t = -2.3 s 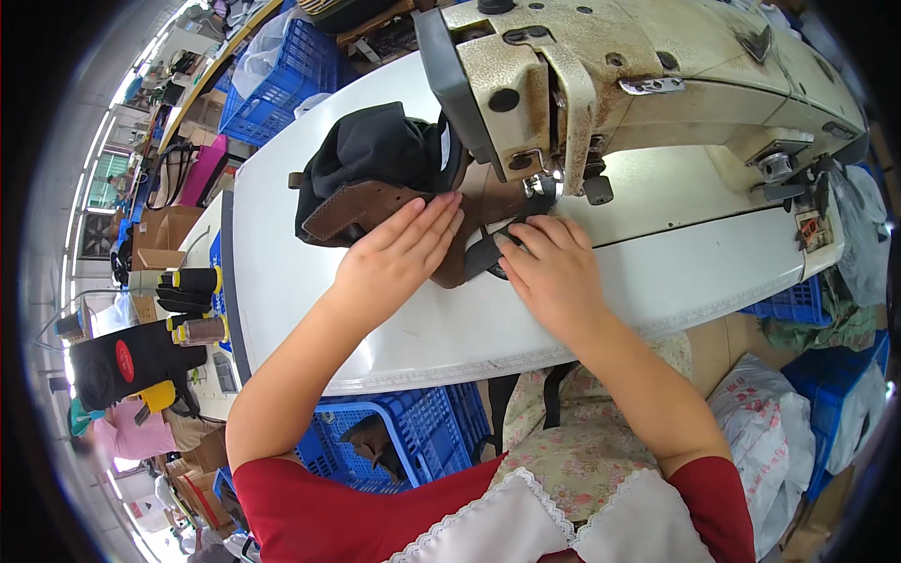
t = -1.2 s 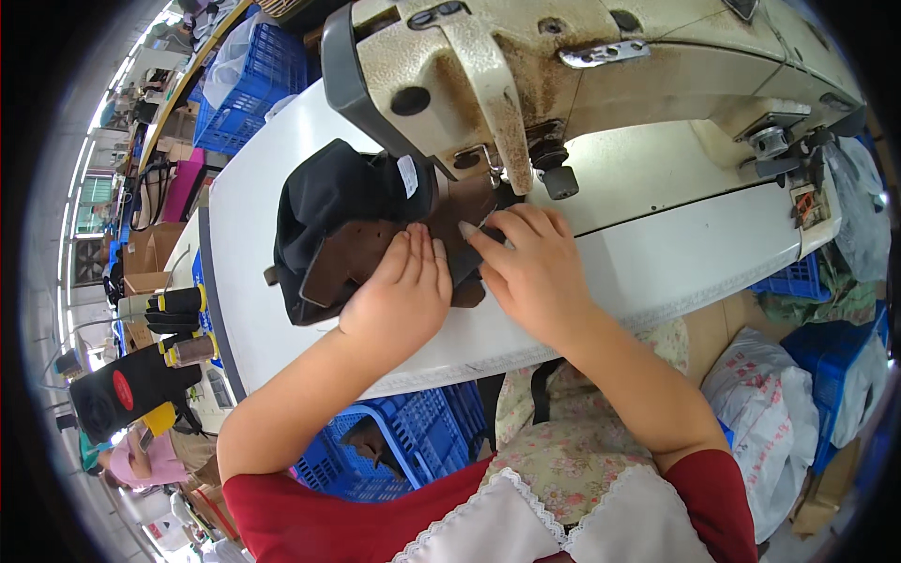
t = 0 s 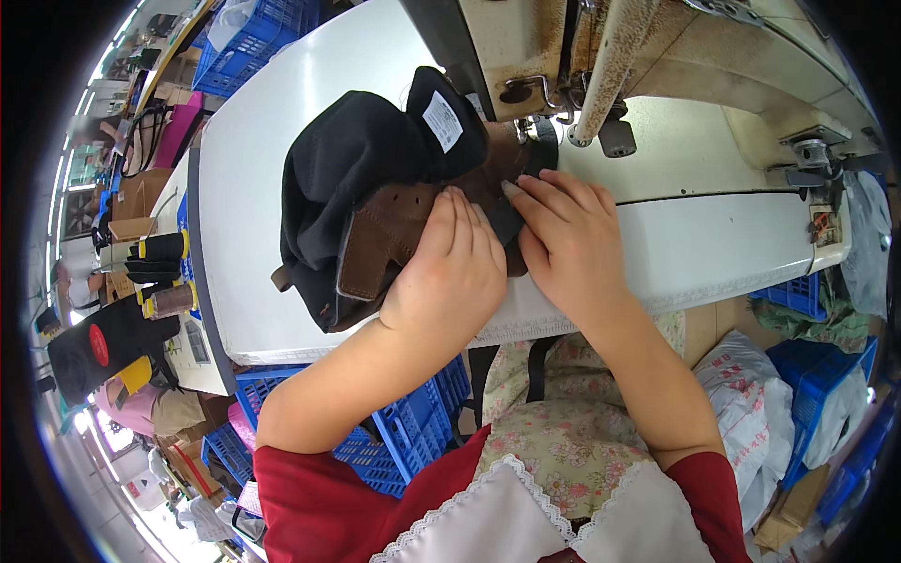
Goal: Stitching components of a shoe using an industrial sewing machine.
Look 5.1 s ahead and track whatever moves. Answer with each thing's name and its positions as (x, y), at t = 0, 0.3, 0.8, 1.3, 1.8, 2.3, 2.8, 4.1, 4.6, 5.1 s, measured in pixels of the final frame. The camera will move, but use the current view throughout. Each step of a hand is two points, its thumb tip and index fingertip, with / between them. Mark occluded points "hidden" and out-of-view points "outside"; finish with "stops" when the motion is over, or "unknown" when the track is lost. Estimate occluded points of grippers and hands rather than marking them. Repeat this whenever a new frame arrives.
brown and black shoe upper: (404, 197) (402, 201) (409, 204) (398, 204) (390, 215) (385, 183) (395, 184) (420, 203) stops
left hand: (469, 261)/(466, 211) (494, 298)/(503, 252) (403, 121)/(419, 67) (445, 141)/(456, 95) (279, 92)/(245, 117) (417, 273)/(459, 225) (440, 259)/(459, 211) (486, 275)/(484, 243) (479, 273)/(477, 251) (479, 271)/(477, 249)
right hand: (529, 226)/(514, 186) (521, 228)/(499, 182) (517, 231)/(498, 187) (515, 238)/(497, 191) (510, 239)/(495, 192) (502, 233)/(491, 186) (509, 226)/(500, 184) (532, 233)/(517, 193) stops

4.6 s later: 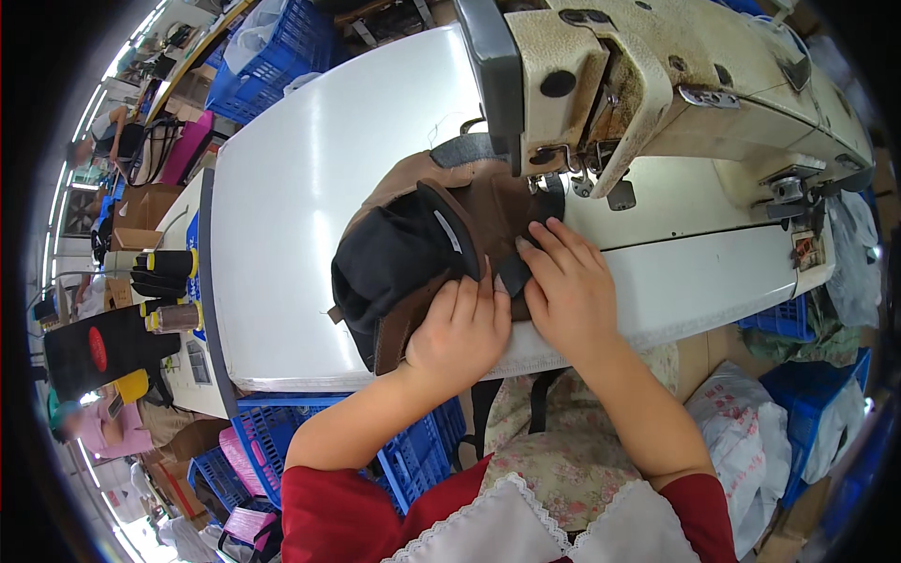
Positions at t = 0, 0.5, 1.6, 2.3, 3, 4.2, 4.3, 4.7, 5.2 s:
brown and black shoe upper: (439, 242) (435, 242) (430, 235) (445, 249) (461, 251) (458, 250) (459, 252) (460, 252) (462, 245)
left hand: (489, 311)/(488, 290) (489, 309)/(488, 289) (503, 296)/(499, 274) (530, 292)/(521, 277) (545, 287)/(536, 259) (530, 298)/(536, 258) stops
right hand: (535, 277)/(527, 242) (535, 274)/(528, 240) (548, 248)/(538, 227) (559, 257)/(542, 235) (575, 243)/(559, 225) stops

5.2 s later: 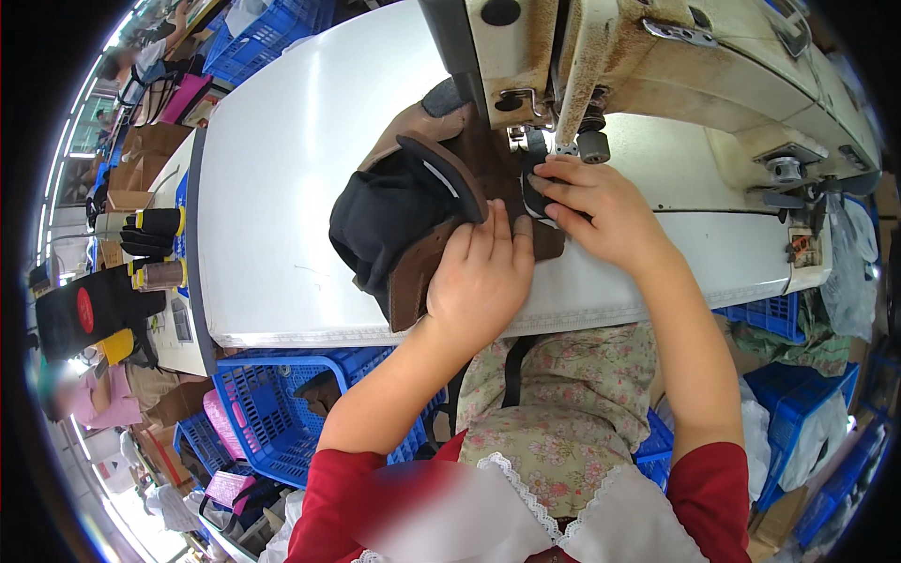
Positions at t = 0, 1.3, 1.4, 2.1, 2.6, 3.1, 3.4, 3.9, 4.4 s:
brown and black shoe upper: (439, 201) (439, 191) (439, 190) (438, 191) (439, 181) (429, 183) (429, 194) (425, 201) (434, 217)
left hand: (510, 257)/(515, 220) (516, 242)/(526, 217) (516, 241)/(527, 217) (516, 240)/(527, 213) (522, 232)/(529, 206) (514, 233)/(523, 195) (304, 145)/(323, 135) (477, 139)/(486, 105) (477, 146)/(484, 118)
right hand: (555, 209)/(543, 188) (556, 191)/(540, 172) (555, 191)/(539, 173) (559, 194)/(540, 174) (558, 191)/(543, 168) (544, 190)/(539, 173) stops

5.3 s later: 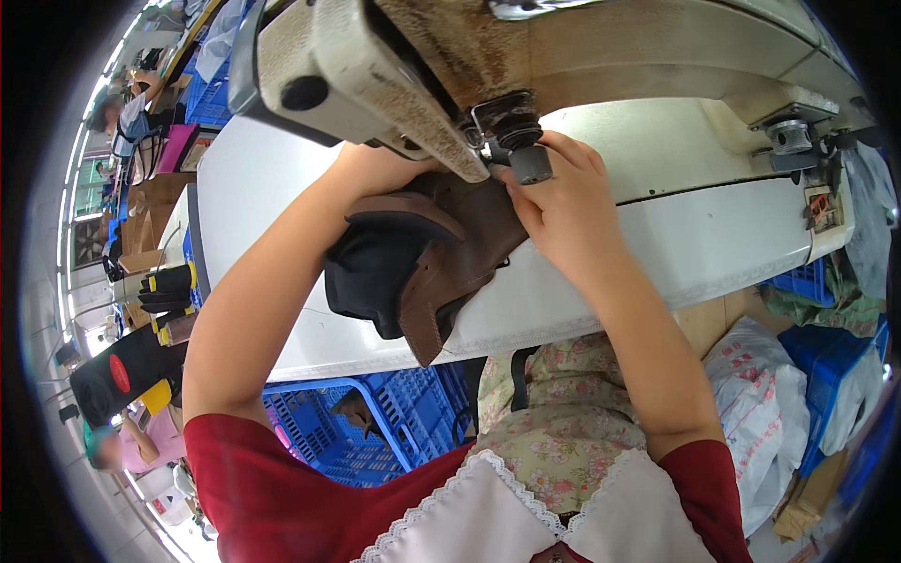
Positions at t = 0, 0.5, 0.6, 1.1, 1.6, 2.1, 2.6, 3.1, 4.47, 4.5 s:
brown and black shoe upper: (420, 246) (429, 240) (430, 238) (424, 226) (416, 217) (410, 210) (399, 202) (391, 201) stops
left hand: (453, 155)/(451, 123) (460, 154)/(461, 118) (460, 142)/(464, 107) (449, 129)/(448, 109) (293, 153)/(295, 154) (506, 218)/(490, 174) (487, 233)/(486, 188) (477, 238)/(487, 193) (468, 232)/(478, 182) (468, 233)/(478, 182)
right hand: (516, 190)/(508, 176) (525, 179)/(516, 163) (529, 177)/(517, 157) (529, 178)/(521, 156) (526, 172)/(515, 153) (530, 161)/(509, 150) (542, 170)/(523, 166) (547, 170)/(527, 166) (541, 165)/(514, 154) (542, 166)/(513, 154)

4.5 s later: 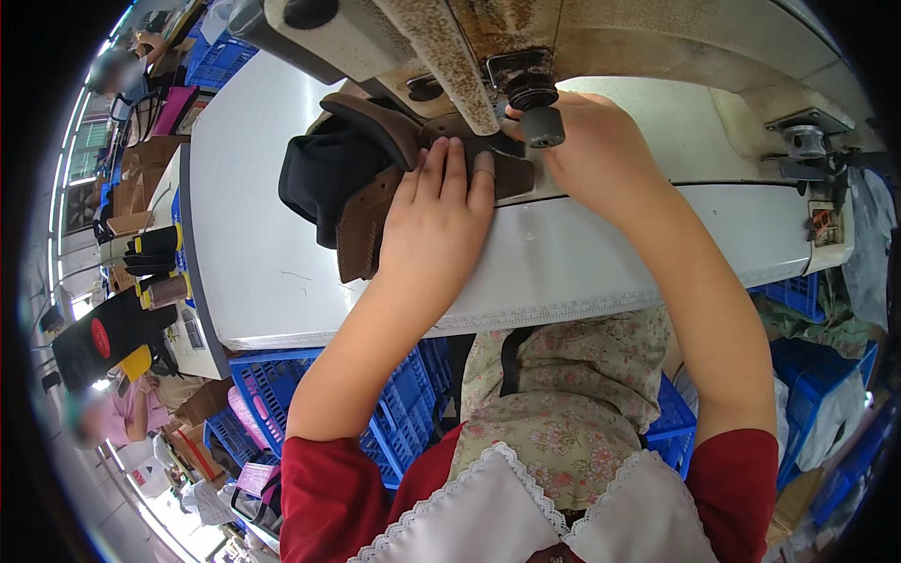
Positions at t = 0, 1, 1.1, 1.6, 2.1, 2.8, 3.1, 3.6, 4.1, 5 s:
brown and black shoe upper: (380, 166) (388, 171) (389, 170) (389, 162) (394, 156) (399, 144) (396, 136) (396, 131) (393, 126) (396, 112)
left hand: (464, 204)/(479, 153) (471, 209)/(500, 157) (474, 221)/(501, 162) (487, 205)/(483, 163) (493, 200)/(488, 164) (499, 188)/(492, 155) (494, 184)/(493, 150) (488, 182)/(493, 149) (487, 186)/(493, 150) (465, 184)/(490, 148)
right hand: (546, 143)/(518, 129) (543, 157)/(533, 146) (533, 154)/(531, 149) (523, 168)/(533, 165) (531, 157)/(527, 137) (541, 154)/(538, 137) (541, 148)/(539, 134) (533, 141)/(535, 129) (535, 145)/(534, 130) (549, 148)/(537, 123)

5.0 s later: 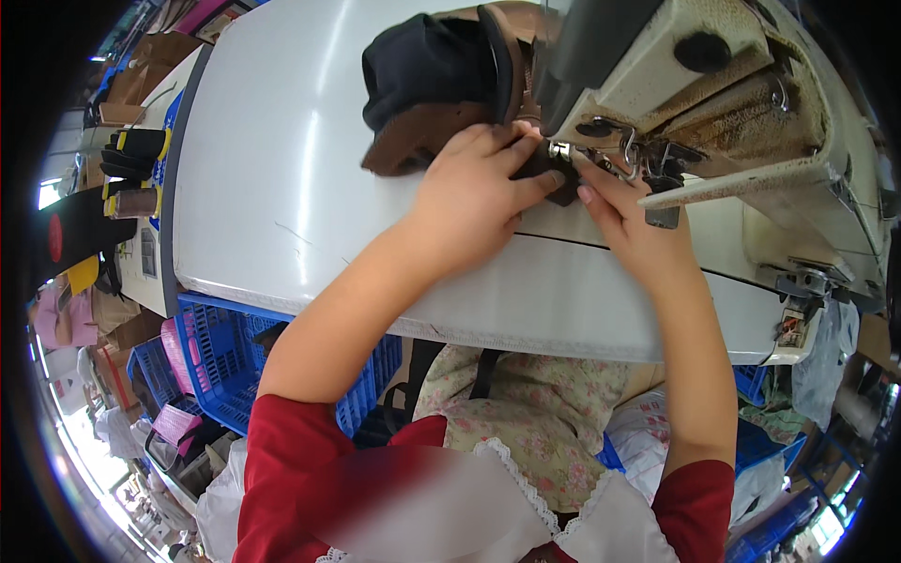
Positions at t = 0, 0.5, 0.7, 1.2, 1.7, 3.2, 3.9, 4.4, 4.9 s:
brown and black shoe upper: (466, 99) (464, 85) (464, 84) (464, 85) (470, 79) (486, 50) (490, 45) (491, 40) (493, 36)
left hand: (510, 198)/(549, 175) (503, 187)/(539, 174) (503, 191)/(542, 182) (535, 209)/(544, 180) (534, 203)/(537, 184) (528, 183)/(535, 167) (521, 172)/(537, 161) (531, 166)/(538, 159) (521, 176)/(540, 166)
right hand: (596, 193)/(590, 165) (588, 200)/(596, 186) (582, 206)/(597, 183) (585, 202)/(590, 182) (591, 196)/(580, 169) (595, 189)/(590, 163) (586, 186)/(589, 177) (593, 186)/(590, 160) (595, 182)/(591, 153)

